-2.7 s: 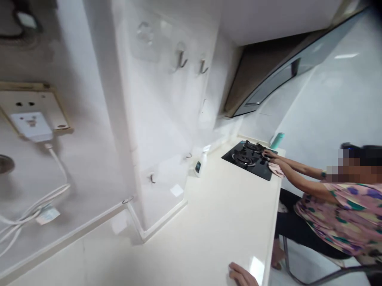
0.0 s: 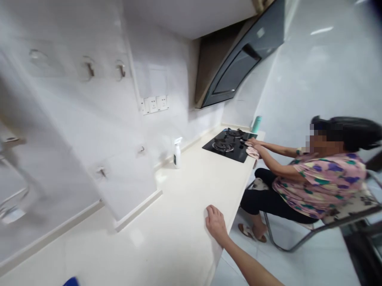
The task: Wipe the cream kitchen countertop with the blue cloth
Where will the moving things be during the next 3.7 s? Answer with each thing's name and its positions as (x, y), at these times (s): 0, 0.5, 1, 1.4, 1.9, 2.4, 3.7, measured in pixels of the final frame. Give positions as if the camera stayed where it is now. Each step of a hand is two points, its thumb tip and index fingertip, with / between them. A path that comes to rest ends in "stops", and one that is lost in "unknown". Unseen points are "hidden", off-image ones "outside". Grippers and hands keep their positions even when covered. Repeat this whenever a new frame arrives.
blue cloth: hidden hidden outside outside outside outside (141, 277)

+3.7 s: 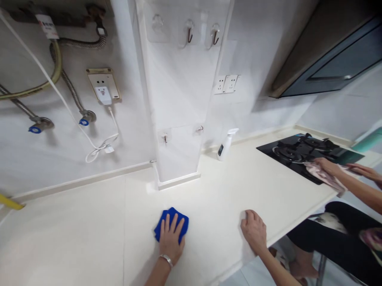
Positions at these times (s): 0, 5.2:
blue cloth: (171, 226) (52, 207)
left hand: (179, 236)/(183, 219) (72, 193)/(56, 196)

